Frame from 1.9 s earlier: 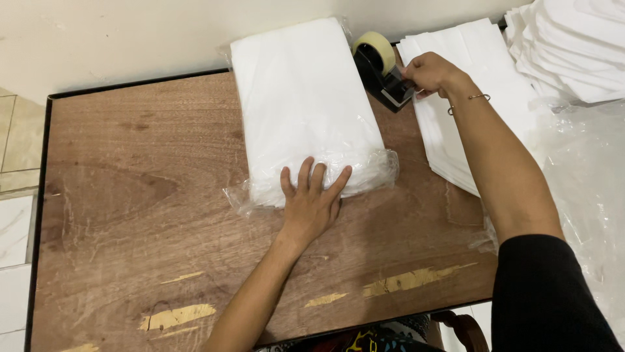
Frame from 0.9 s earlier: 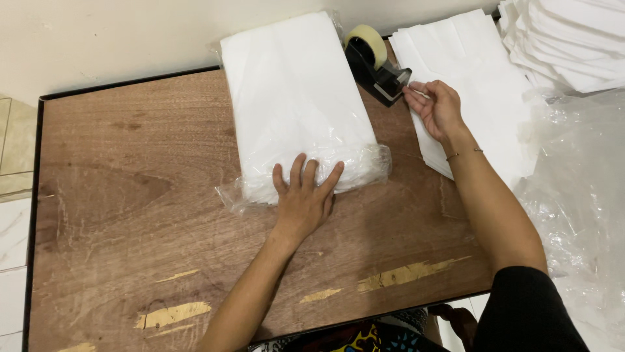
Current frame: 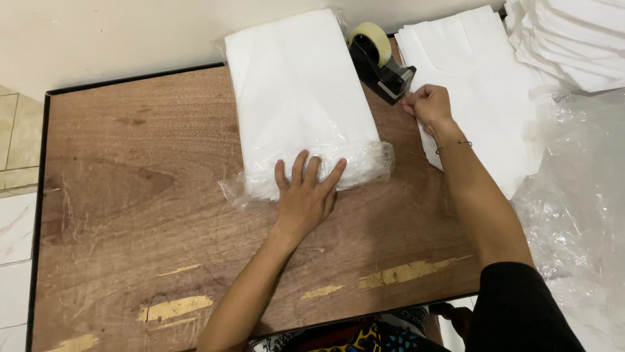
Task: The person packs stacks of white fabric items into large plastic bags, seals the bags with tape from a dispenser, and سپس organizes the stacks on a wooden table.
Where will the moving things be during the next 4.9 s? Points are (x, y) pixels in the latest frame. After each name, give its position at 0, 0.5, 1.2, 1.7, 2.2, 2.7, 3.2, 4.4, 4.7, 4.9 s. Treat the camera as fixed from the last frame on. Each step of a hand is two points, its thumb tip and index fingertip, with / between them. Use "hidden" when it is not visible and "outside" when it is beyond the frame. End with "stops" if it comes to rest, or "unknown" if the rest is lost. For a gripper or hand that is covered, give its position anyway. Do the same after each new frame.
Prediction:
strip of clear tape: (407, 100) (426, 119) (286, 172) (280, 171) (286, 165) (287, 153) (289, 152) hidden hidden hidden
left hand: (333, 187)/(344, 161) (293, 186)/(289, 160) (272, 171)/(265, 175) (271, 172)/(264, 174) (278, 179)/(272, 170) (300, 197)/(302, 177) (298, 198)/(305, 176) (322, 185)/(305, 157) (326, 181)/(313, 157) (328, 182)/(314, 159)
right hand: (407, 88)/(408, 96) (427, 126)/(443, 131) (309, 183)/(315, 180) (303, 175)/(301, 169) (293, 173)/(303, 156) (290, 157)/(295, 154) (289, 146)/(293, 144) (312, 160)/(311, 135) (320, 158)/(314, 136) (320, 158)/(318, 136)

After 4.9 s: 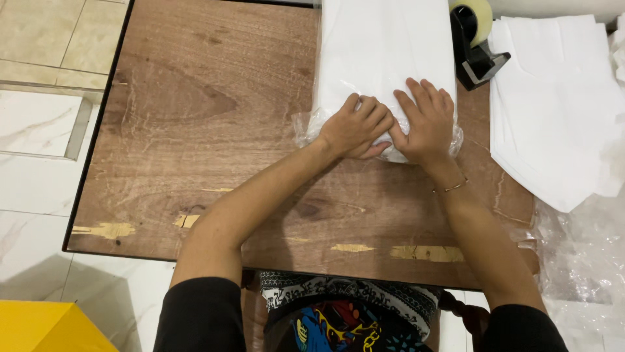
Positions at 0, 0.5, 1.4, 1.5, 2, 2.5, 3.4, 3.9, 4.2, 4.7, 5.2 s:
plastic-wrapped pack of white bags: (386, 65) (386, 65) (379, 73) (381, 72) (325, 80) (278, 74) (172, 56) (153, 63) (154, 52) stops
left hand: (390, 141)/(384, 115) (389, 144)/(380, 115) (343, 119)/(315, 81) (337, 114)/(309, 80) (265, 121)/(256, 92) (173, 113)/(186, 104) (69, 101)/(75, 96) (241, 98)/(232, 92) (317, 127)/(313, 122) (347, 140)/(343, 117) (354, 143)/(343, 117)
right hand: (390, 116)/(395, 93) (394, 117)/(398, 95) (426, 127)/(452, 97) (432, 118)/(461, 94) (357, 125)/(382, 94) (298, 119)/(321, 83) (184, 98)/(212, 62) (216, 106)/(232, 77) (296, 117)/(298, 96) (400, 160)/(404, 138) (414, 161)/(425, 136)

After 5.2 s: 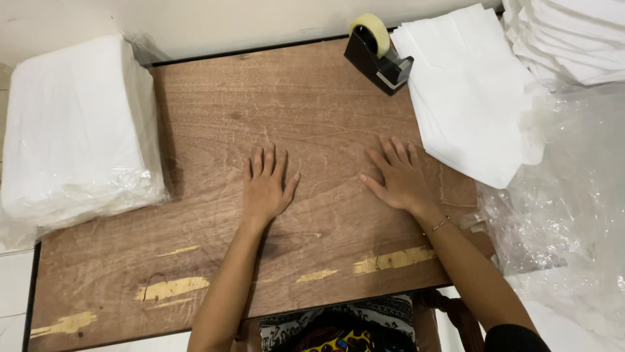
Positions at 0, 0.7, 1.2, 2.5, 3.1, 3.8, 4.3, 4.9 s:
black tape dispenser: (377, 55) (377, 55) (377, 55) (377, 55) (377, 55) (377, 55) (385, 51) (389, 50)
bunch of white fabric tote bags: (469, 93) (469, 93) (464, 96) (367, 153) (296, 149) (303, 134) stops
left hand: (299, 174)/(285, 150) (300, 177)/(284, 157) (433, 140)/(420, 128) (280, 100)/(271, 93) (229, 120)/(243, 101) (270, 133)/(265, 109) (274, 135)/(267, 114) (276, 136)/(264, 114)
right hand: (362, 177)/(368, 149) (366, 173)/(370, 153) (490, 138)/(522, 126) (474, 110)/(432, 81) (396, 176)/(325, 179) (383, 112)/(419, 83) (380, 85)/(413, 69) (379, 82)/(410, 67)

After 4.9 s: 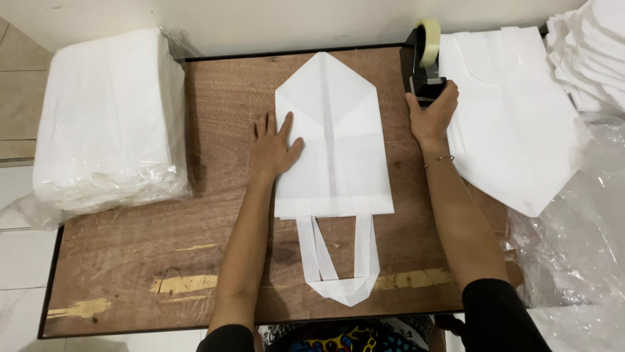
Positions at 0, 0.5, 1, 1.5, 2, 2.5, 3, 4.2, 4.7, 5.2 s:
bunch of white fabric tote bags: (510, 115) (510, 115) (510, 115) (510, 115) (509, 115) (523, 111) (556, 100) (327, 142) stops
left hand: (300, 139)/(289, 116) (309, 172)/(292, 147) (313, 186)/(299, 157) (315, 185)/(299, 159) (453, 176)/(439, 157) (481, 130)/(455, 126) (483, 117)/(487, 106) (289, 136)/(275, 110) (294, 137)/(280, 120) (299, 134)/(284, 113)
right hand: (410, 94)/(443, 81) (371, 187)/(378, 159) (445, 154)/(461, 145) (517, 166)/(557, 158) (548, 171)/(583, 159) (554, 178)/(607, 169) (559, 155)/(595, 146) (372, 261)/(393, 219) (384, 196)/(391, 185) (393, 161)/(400, 143)

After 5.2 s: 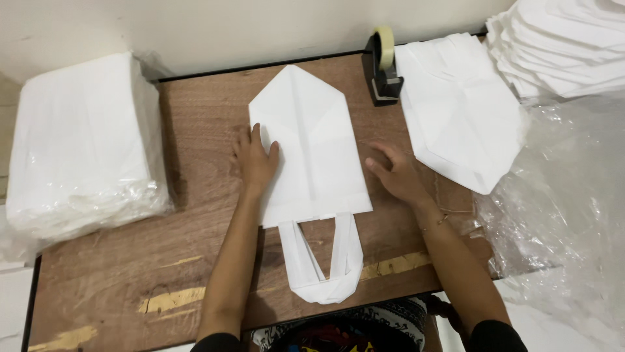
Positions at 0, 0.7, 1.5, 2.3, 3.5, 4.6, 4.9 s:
bunch of white fabric tote bags: (459, 110) (465, 102) (552, 57) (306, 154) (299, 150) (310, 146) (310, 146)
bunch of white fabric tote bags: hidden hidden (457, 122) (457, 122) (457, 122) (462, 120) (477, 101)
left hand: (277, 144)/(261, 125) (443, 124)/(415, 117) (422, 96)/(440, 84) (255, 118)/(242, 93) (261, 136)/(252, 125) (428, 124)/(425, 112) (421, 106)/(434, 93)
right hand: (367, 158)/(372, 142) (502, 130)/(521, 121) outside/(567, 84) (376, 225)/(336, 234) (345, 182)/(350, 166) (512, 125)/(530, 110) (521, 134)/(539, 115)

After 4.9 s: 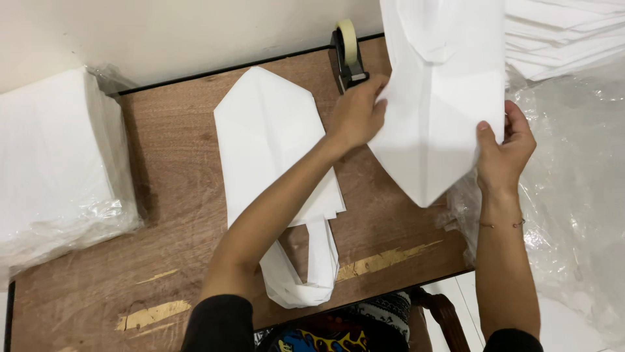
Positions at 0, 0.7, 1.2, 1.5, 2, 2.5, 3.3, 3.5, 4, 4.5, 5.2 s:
bunch of white fabric tote bags: (436, 93) (328, 134) (265, 156) (265, 155) (270, 151) (273, 148) (274, 151) (276, 150) stops
left hand: (380, 102)/(392, 88) (254, 98)/(245, 80) (214, 134)/(205, 118) (218, 143)/(212, 126) (227, 143)/(215, 132) (241, 155)/(227, 137) (234, 154)/(225, 139) (238, 155)/(228, 139) (241, 158)/(229, 141) (251, 159)/(234, 143) (254, 158)/(239, 141)
right hand: (483, 123)/(501, 102) (387, 147)/(357, 133) (321, 233)/(317, 201) (314, 258)/(319, 215) (325, 166)/(337, 150) (314, 160)/(324, 134) (322, 170)/(329, 140) (324, 166)/(330, 139) (326, 158)/(333, 133) (321, 160)/(328, 136) (324, 158)/(328, 139)

